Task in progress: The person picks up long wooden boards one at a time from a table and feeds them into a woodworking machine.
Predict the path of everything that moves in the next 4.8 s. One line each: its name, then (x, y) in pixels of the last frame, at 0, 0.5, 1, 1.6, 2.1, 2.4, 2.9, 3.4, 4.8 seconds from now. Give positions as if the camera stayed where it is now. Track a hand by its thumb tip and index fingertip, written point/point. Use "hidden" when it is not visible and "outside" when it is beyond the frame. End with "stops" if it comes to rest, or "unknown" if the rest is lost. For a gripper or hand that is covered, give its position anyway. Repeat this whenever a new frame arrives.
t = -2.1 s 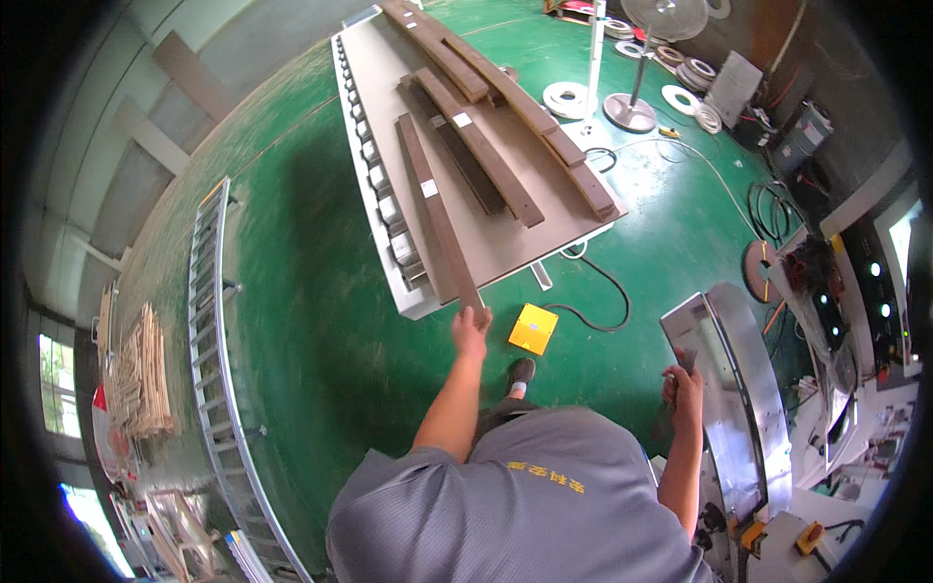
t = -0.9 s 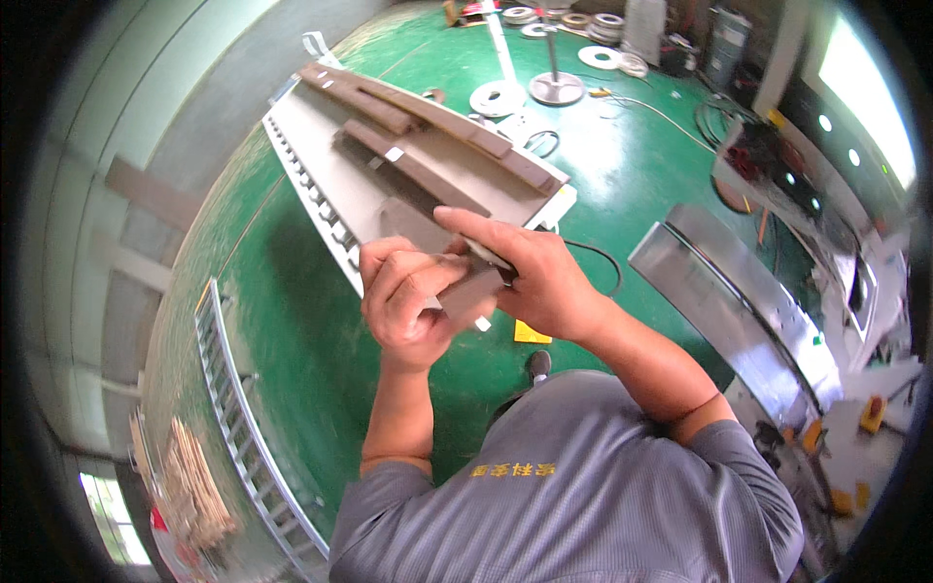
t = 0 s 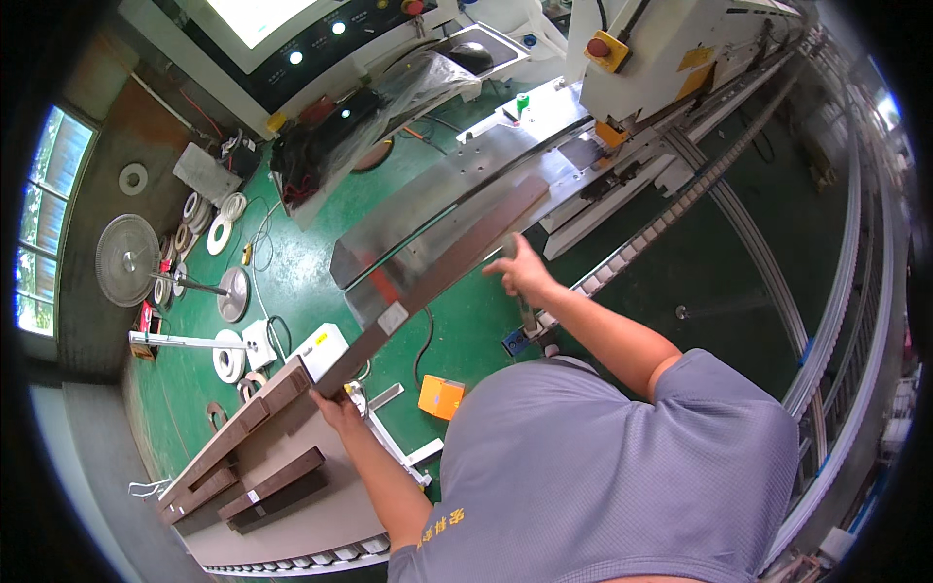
long brown wooden board: (423, 289) (457, 218) (500, 183) hidden hidden hidden hidden hidden hidden
long brown wooden board: (273, 504) (273, 504) (273, 504) (277, 513) (307, 568) outside outside outside (429, 241)
flat metal scraper blade: (519, 289) (501, 233) (542, 198) (528, 200) (418, 326) (333, 525) (319, 564) (299, 520) (480, 262)
left hand: (309, 391)/(318, 379) (362, 387)/(370, 378) (350, 491)/(357, 488) (333, 479)/(341, 484) (409, 561)/(415, 568) outside (323, 577)/outside (332, 521)/(310, 545) (291, 361)/(289, 358)
right hand: (496, 265)/(513, 240) (491, 198)/(517, 187) (534, 161)/(534, 164) (506, 169)/(502, 179) (392, 330)/(379, 316) (343, 516)/(299, 540) (332, 563)/(284, 581) (333, 531)/(272, 532) (459, 247)/(492, 215)

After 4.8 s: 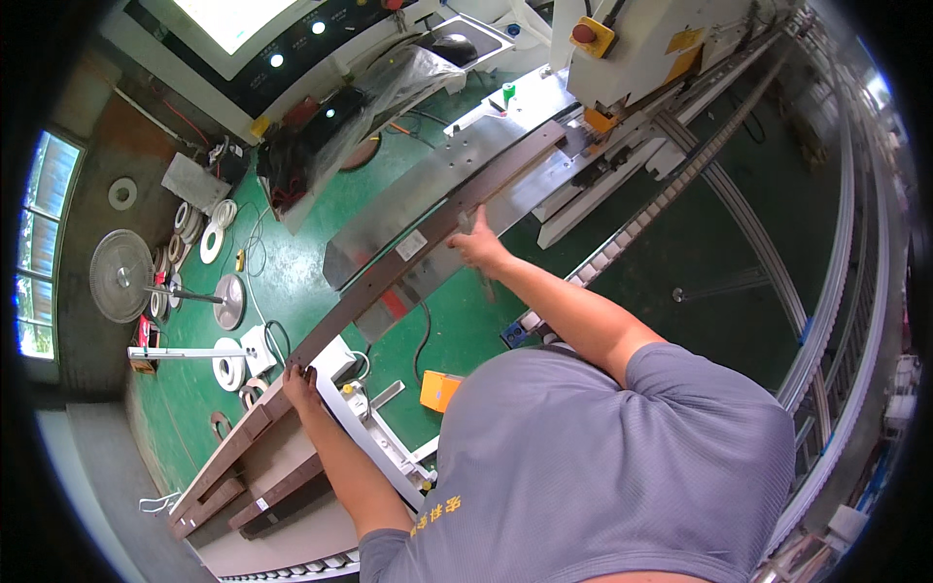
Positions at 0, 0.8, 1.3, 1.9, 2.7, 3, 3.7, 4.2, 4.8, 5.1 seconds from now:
long brown wooden board: (423, 238) (489, 177) (476, 201) hidden hidden hidden hidden hidden hidden hidden
long brown wooden board: (283, 513) (283, 513) (283, 513) (298, 528) outside outside (323, 563) (334, 521) (456, 340) (442, 309)
flat metal scraper blade: (475, 255) (562, 180) (503, 230) (522, 185) (344, 565) outside (319, 532) (324, 469) (567, 235) (565, 226)
left hand: (292, 365)/(290, 362) (377, 439)/(375, 435) (330, 482)/(344, 496) (365, 487)/(354, 502) outside outside (331, 539)/(324, 566) outside/(295, 559) (316, 479)/(316, 457) (288, 461)/(295, 433)
right hand: (453, 242)/(485, 208) (550, 145)/(551, 142) (482, 194)/(481, 204) (504, 154)/(504, 155) (355, 553)/outside (344, 577)/outside (344, 534)/(291, 551) (367, 508)/(288, 476) (588, 211)/(556, 193) (562, 192)/(559, 179)

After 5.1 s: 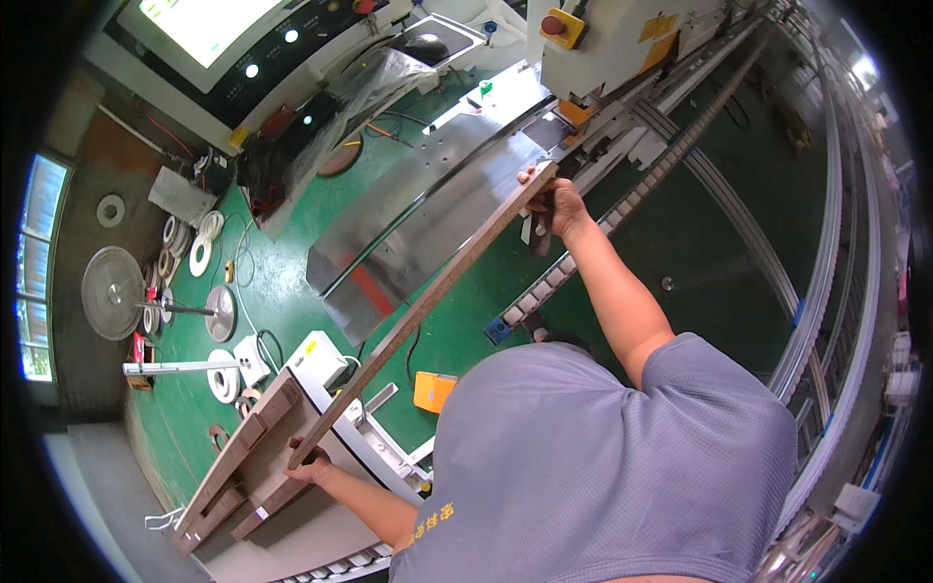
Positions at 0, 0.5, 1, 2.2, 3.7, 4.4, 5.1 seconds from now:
long brown wooden board: (423, 309) (402, 284) (419, 215) (458, 181) hidden hidden hidden
long brown wooden board: (276, 501) (276, 501) (276, 501) (278, 505) outside (324, 555) (416, 353)
flat metal scraper blade: (542, 219) (520, 219) (477, 223) (497, 192) outside (303, 505) (537, 192)
left hand: (284, 471)/(288, 442) (273, 428)/(284, 417) (314, 352)/(311, 345) (318, 458)/(333, 468) outside (384, 554)/(312, 545) (332, 517)/(325, 497)
right hand: (538, 185)/(534, 172) (503, 196)/(513, 179) (461, 190)/(495, 166) (477, 162)/(480, 168) (332, 579)/outside (344, 512)/(272, 522) (540, 137)/(508, 148)

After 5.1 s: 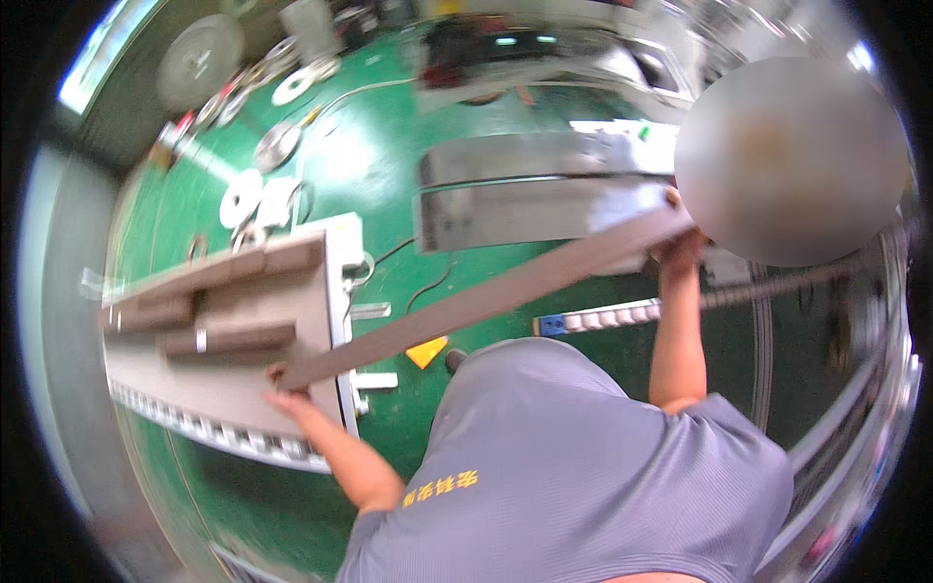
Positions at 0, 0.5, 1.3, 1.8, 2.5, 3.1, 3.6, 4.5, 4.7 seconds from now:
long brown wooden board: (488, 299) (499, 223) (582, 189) (595, 179) hidden hidden hidden hidden hidden
long brown wooden board: (223, 340) (223, 340) (223, 340) (217, 356) (249, 414) (248, 512) (252, 472) (505, 290) (503, 260)
flat metal scraper blade: (663, 245) (605, 265) (638, 218) (569, 227) (541, 245) (257, 487) (254, 440) (663, 252) (646, 249)
left hand: (265, 388)/(272, 366) (301, 264)/(304, 261) (283, 357)/(283, 363) (282, 316)/(296, 333) (352, 430)/(331, 424) (250, 502)/(223, 526) (274, 455)/(243, 478) (271, 358)/(271, 346) (280, 318)/(276, 305)
right hand: (697, 208)/(667, 196) (601, 238)/(615, 226) (656, 189)/(652, 195) (581, 193)/(577, 199) (520, 203)/(519, 208) (268, 480)/(200, 497) (285, 451)/(209, 445) (688, 217)/(673, 211) (651, 221)/(651, 218)

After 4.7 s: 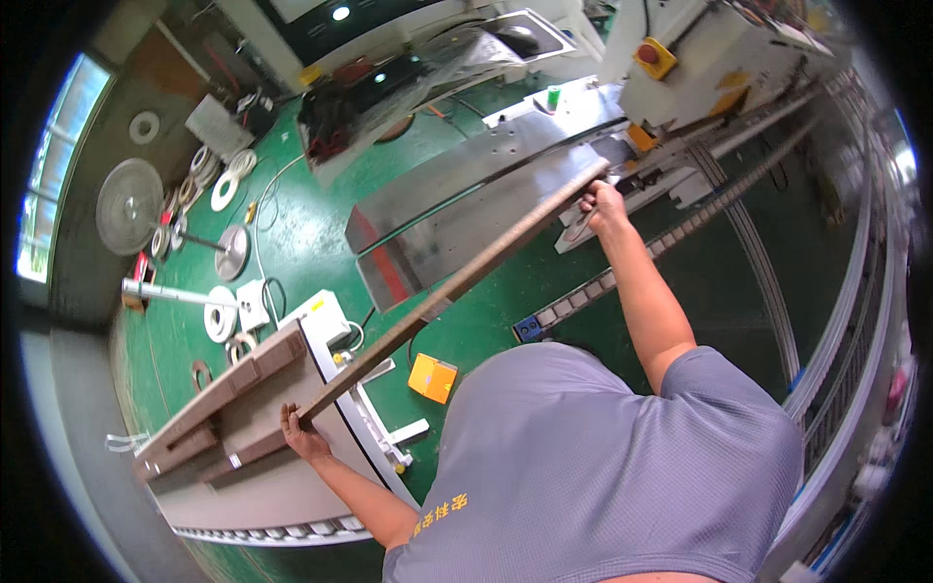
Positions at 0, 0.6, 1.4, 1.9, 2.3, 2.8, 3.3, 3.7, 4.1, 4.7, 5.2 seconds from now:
long brown wooden board: (452, 290) (472, 201) (513, 187) hidden hidden hidden hidden hidden hidden hidden hidden
long brown wooden board: (252, 453) (252, 453) (252, 453) (278, 494) (286, 546) (307, 561) (297, 540) (295, 518) (305, 525) (391, 436) (460, 301)
flat metal scraper blade: (590, 211) (521, 226) (533, 221) (566, 175) (429, 301) (302, 560) (296, 532) (305, 498) (312, 506) (486, 325) (597, 222)
left hand: (292, 417)/(285, 408) (328, 313)/(329, 308) (307, 425)/(321, 420) (359, 486)/(360, 484) (363, 564)/(352, 575) outside (303, 562)/(282, 579) (315, 515)/(294, 538) (332, 530)/(306, 546) (340, 491)/(337, 467) (287, 445)/(296, 425)
right hand: (583, 183)/(582, 180) (519, 189)/(549, 173) (520, 178)/(518, 184) (548, 150)/(551, 154) (406, 296)/(392, 284) (315, 553)/outside (310, 532)/(253, 553) (320, 502)/(251, 513) (334, 510)/(264, 524) (510, 334)/(464, 346) (610, 181)/(598, 163)

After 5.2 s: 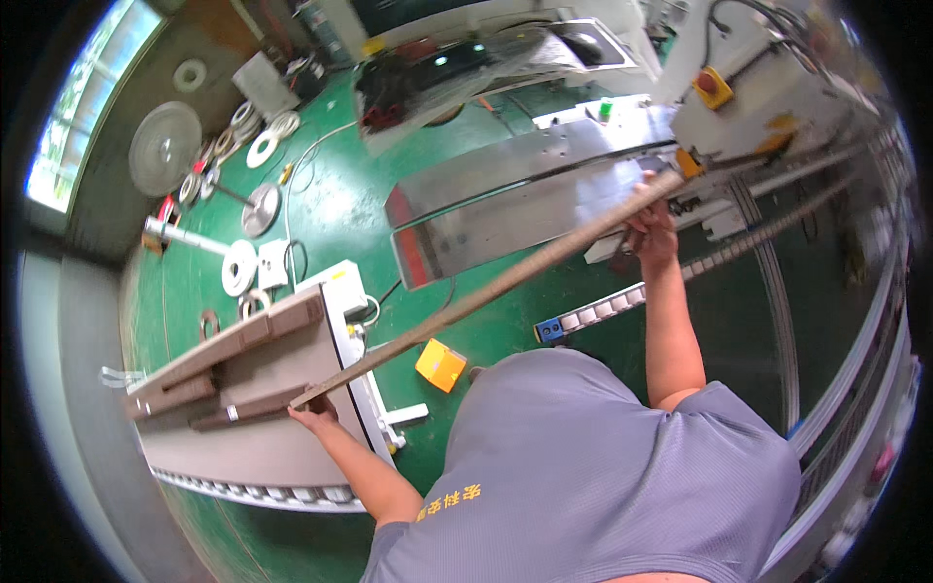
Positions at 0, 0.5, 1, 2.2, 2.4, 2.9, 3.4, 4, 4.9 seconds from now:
long brown wooden board: (488, 291) (483, 215) (541, 189) hidden hidden hidden hidden hidden hidden
long brown wooden board: (251, 408) (251, 408) (251, 408) (263, 477) (252, 513) (282, 549) (283, 528) (289, 493) (467, 305)
flat metal scraper blade: (634, 236) (535, 258) (606, 211) (593, 190) (500, 275) (286, 528) (294, 504) (308, 459) (629, 222)
left hand: (285, 409)/(298, 391) (306, 302)/(308, 293) (337, 365)/(334, 359) (344, 498)/(339, 506) (308, 542)/(302, 553) (289, 548)/(270, 573) (292, 522)/(274, 555) (320, 472)/(300, 504) (303, 416)/(310, 398)
right hand: (653, 198)/(643, 178) (515, 244)/(550, 215) (607, 178)/(605, 181) (584, 162)/(579, 170) (469, 249)/(458, 247) (306, 523)/(244, 545) (311, 501)/(244, 519) (324, 470)/(261, 471) (631, 182)/(620, 179)

